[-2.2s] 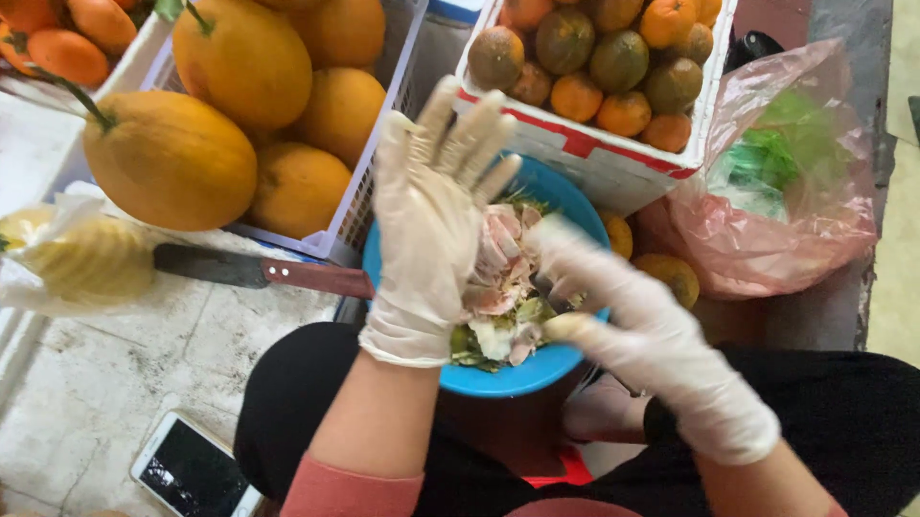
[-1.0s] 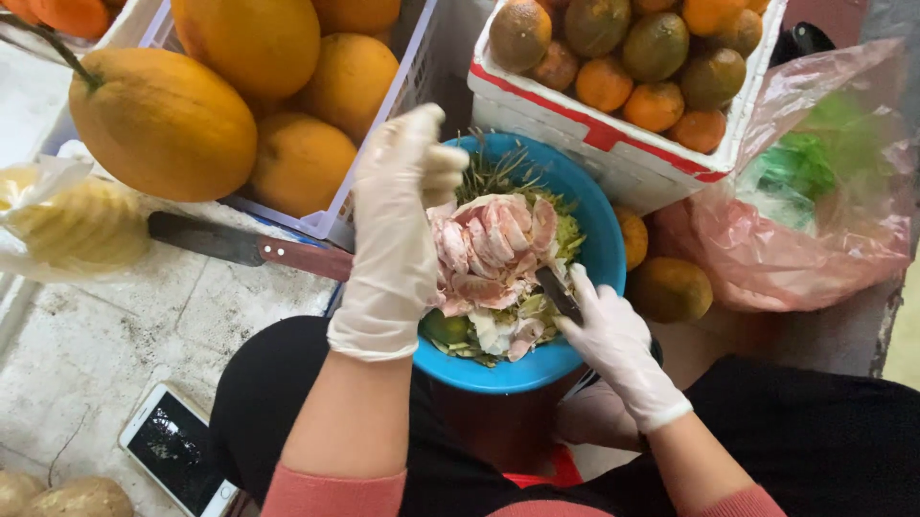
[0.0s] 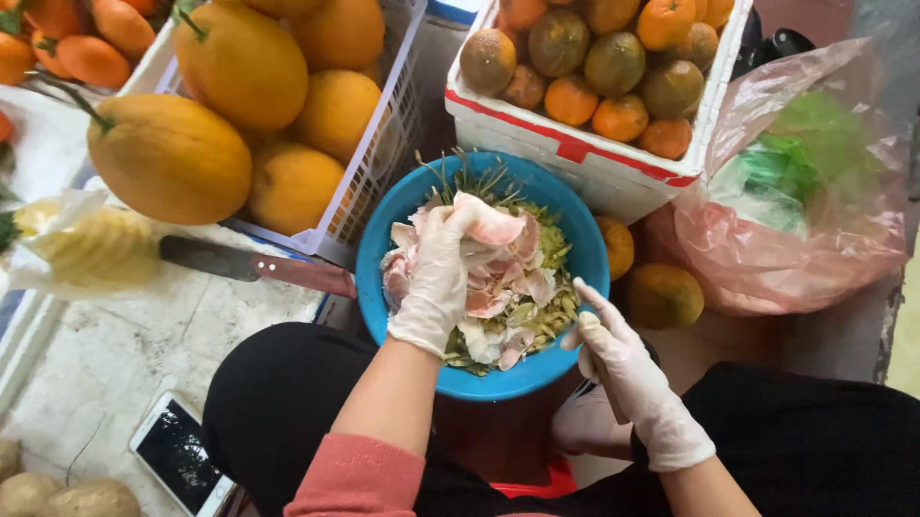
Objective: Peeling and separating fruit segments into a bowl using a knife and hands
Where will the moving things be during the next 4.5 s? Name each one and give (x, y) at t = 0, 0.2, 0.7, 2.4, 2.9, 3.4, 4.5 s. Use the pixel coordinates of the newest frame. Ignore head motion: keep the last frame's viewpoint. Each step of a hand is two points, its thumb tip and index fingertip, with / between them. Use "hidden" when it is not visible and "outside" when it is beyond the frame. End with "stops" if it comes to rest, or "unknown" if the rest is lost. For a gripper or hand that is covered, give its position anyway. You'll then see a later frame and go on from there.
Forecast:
small knife with dark blade and brown wooden handle: (598, 359) (594, 372) (520, 344) (499, 317) (497, 303) (520, 301) (486, 284)
pink pomelo segment: (492, 225) (477, 231) (457, 232) (452, 221) (469, 223) (475, 250) (479, 241)
left hand: (472, 211)/(469, 209) (457, 200)/(469, 186) (431, 202)/(471, 185) (431, 215)/(456, 183) (450, 200)/(470, 182) (473, 200)/(469, 223) (461, 198)/(479, 193)
right hand: (584, 315)/(578, 284) (582, 350)/(588, 276) (518, 378)/(534, 292) (501, 345)/(516, 264) (497, 333)/(508, 248) (506, 289)/(501, 232) (484, 317)/(509, 224)

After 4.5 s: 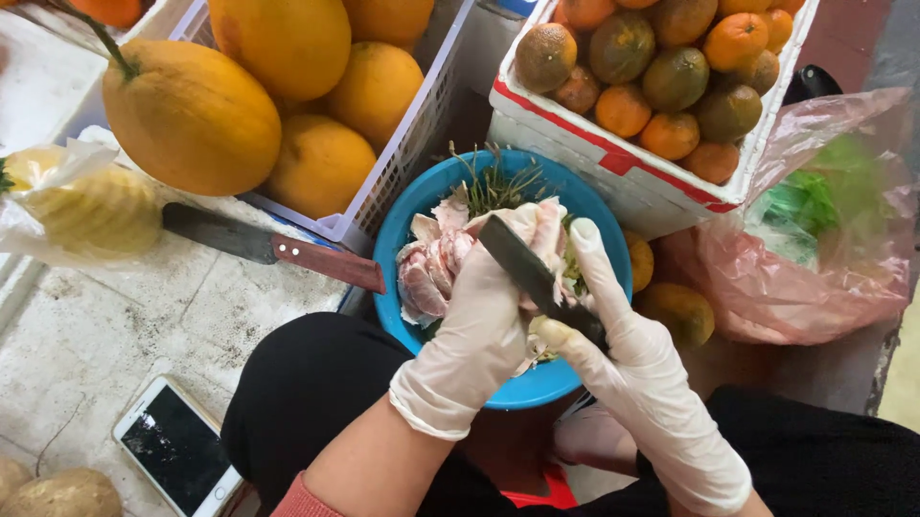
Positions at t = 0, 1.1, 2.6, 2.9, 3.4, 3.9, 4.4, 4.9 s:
small knife with dark blade and brown wooden handle: (553, 299) (572, 296) (578, 287) (584, 289) (593, 288) (652, 274) (690, 283) (654, 275)
pink pomelo segment: (546, 251) (560, 274) (550, 269) (552, 273) (554, 283) (568, 295) (580, 293) (587, 274)
left hand: (535, 203)/(548, 199) (568, 220)/(561, 255) (548, 210)/(567, 219) (559, 210)/(572, 229) (559, 222)/(561, 239) (591, 236)/(625, 240) (614, 251)/(614, 260) (631, 284)/(618, 278)
right hand: (549, 334)/(585, 238) (565, 332)/(577, 243) (571, 318)/(599, 226) (577, 323)/(597, 233) (594, 307)/(585, 239) (664, 273)/(614, 218) (719, 289)/(648, 223) (667, 263)/(641, 208)

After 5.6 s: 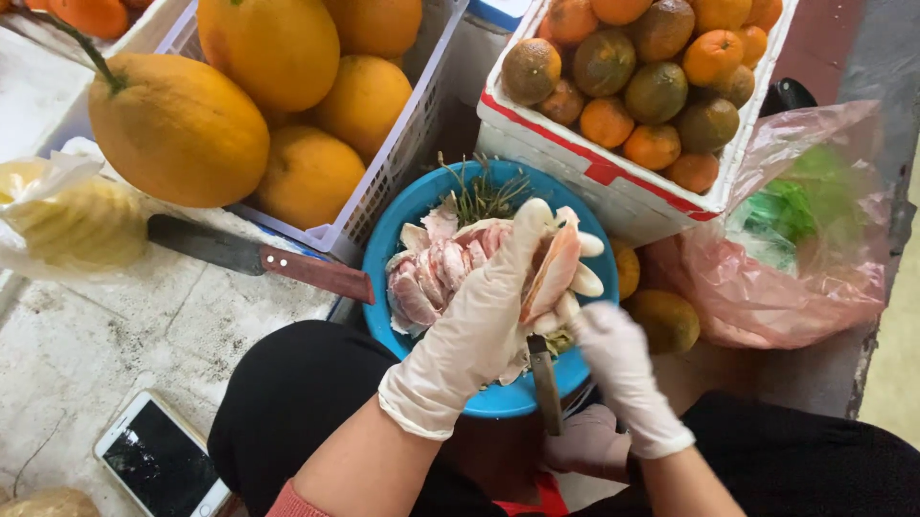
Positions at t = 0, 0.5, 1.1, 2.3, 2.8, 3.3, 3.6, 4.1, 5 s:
pink pomelo segment: (552, 270) (548, 260) (553, 248) (548, 253) (534, 238) (529, 250) (529, 247) (533, 255) (537, 283)
left hand: (544, 202)/(587, 238) (555, 213)/(591, 230) (576, 234)/(580, 214) (552, 215)/(562, 177) (537, 216)/(529, 190) (507, 218)/(504, 188) (503, 211)/(506, 191) (532, 207)/(524, 204) (548, 223)/(562, 244)
right hand: (564, 316)/(577, 324) (561, 269)/(571, 251) (576, 274)/(578, 261) (582, 275)/(584, 250) (528, 285)/(537, 271) (558, 272)/(550, 258) (558, 267)/(553, 241) (563, 254)/(557, 248) (612, 155)/(611, 152)

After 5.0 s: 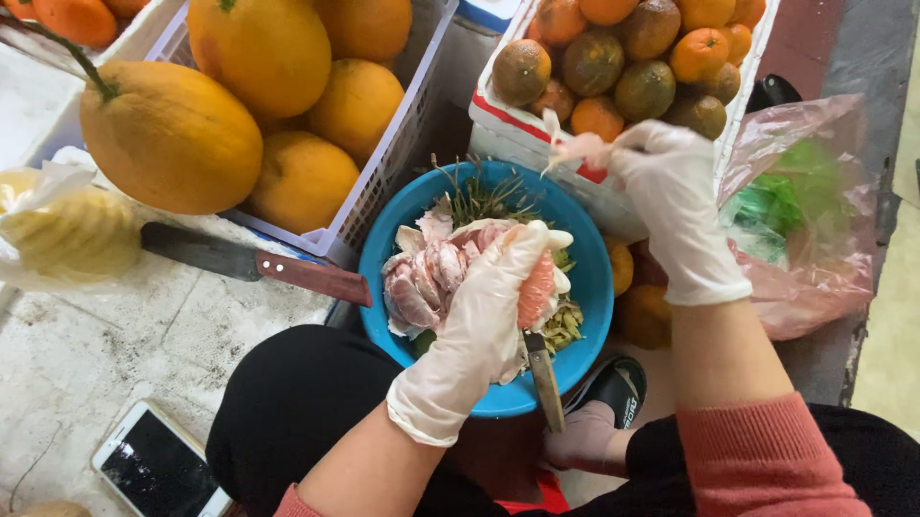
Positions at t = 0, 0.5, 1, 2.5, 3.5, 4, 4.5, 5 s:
pink pomelo segment: (535, 281) (530, 252) (558, 254) (564, 266) (570, 282) (566, 262) (536, 250) (535, 258)
left hand: (545, 222)/(559, 242) (538, 216)/(535, 197) (551, 202)/(548, 186) (555, 218)/(562, 209) (576, 240)/(586, 233) (584, 242)/(595, 213) (516, 207)/(517, 186) (557, 198)/(554, 207)
right hand: (606, 153)/(605, 151) (571, 268)/(570, 243) (580, 266)/(579, 215) (611, 241)/(595, 227) (614, 261)/(611, 246) (600, 254)/(590, 239) (529, 284)/(530, 279) (583, 254)/(581, 243)

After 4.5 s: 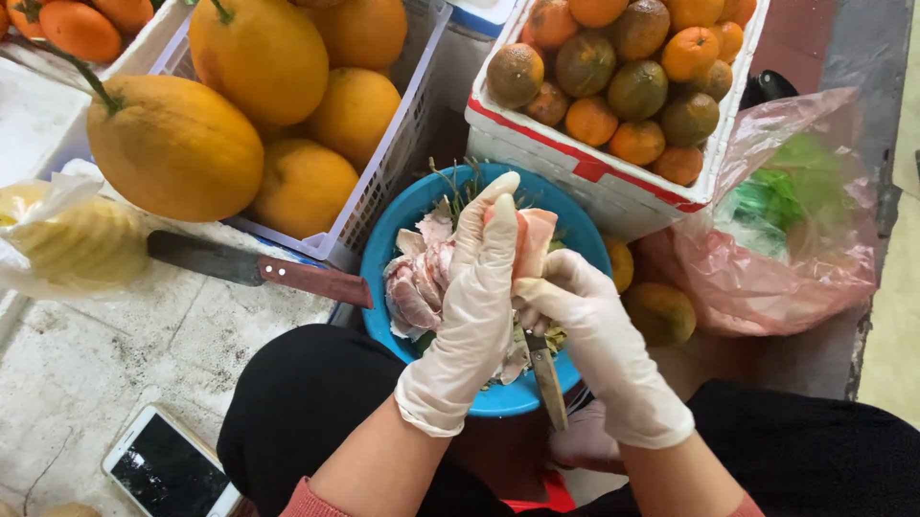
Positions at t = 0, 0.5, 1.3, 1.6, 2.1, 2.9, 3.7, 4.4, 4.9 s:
pink pomelo segment: (529, 248) (528, 257) (524, 259) (519, 259) (499, 249) (519, 265) (502, 258) (530, 263) (545, 277)
left hand: (506, 207)/(508, 187) (546, 197)/(544, 206) (528, 207)/(537, 207) (516, 206)/(530, 206) (493, 191)/(518, 197) (518, 207)/(515, 211) (494, 197)/(517, 203) (529, 232)/(528, 208) (547, 236)/(544, 219)
right hand: (523, 283)/(525, 278) (577, 252)/(574, 241) (562, 261)/(565, 250) (555, 284)/(558, 269) (535, 334)/(538, 317) (536, 284)/(536, 264) (513, 340)/(512, 345) (560, 279)/(561, 261) (566, 260)/(561, 256)

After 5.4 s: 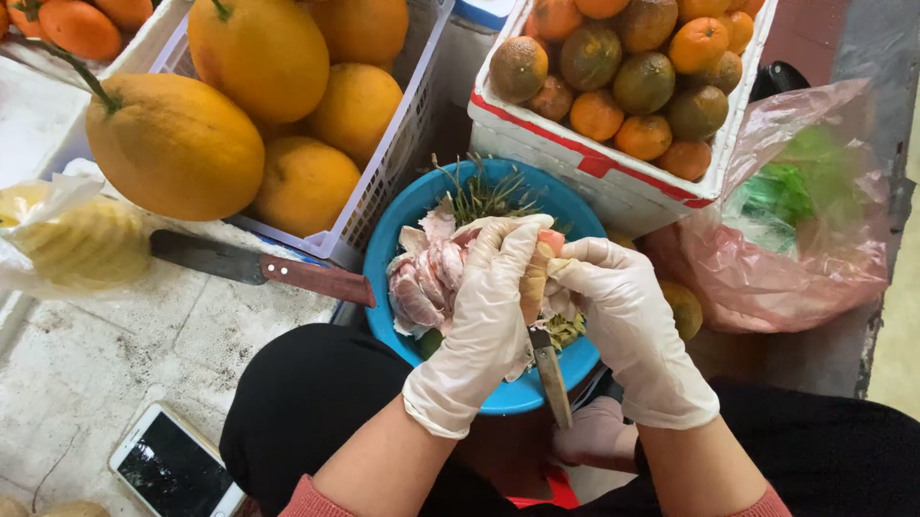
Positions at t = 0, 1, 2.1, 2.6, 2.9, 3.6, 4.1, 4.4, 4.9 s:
pink pomelo segment: (539, 273) (530, 278) (544, 256) (555, 249) (561, 249) (534, 255) (532, 264) (529, 271) (516, 257)
left hand: (539, 224)/(538, 222) (529, 235)/(531, 222) (535, 219)/(539, 204) (552, 234)/(553, 214) (564, 241)/(562, 220) (525, 208)/(528, 198) (524, 208)/(528, 198) (535, 219)/(540, 220) (524, 209)/(527, 208)
right hand: (549, 268)/(554, 259) (549, 277)/(553, 259) (549, 244)/(554, 244) (550, 250)/(554, 246) (556, 254)/(549, 239) (555, 253)/(552, 236) (550, 242)/(554, 231) (551, 249)/(554, 237) (551, 258)/(556, 260)

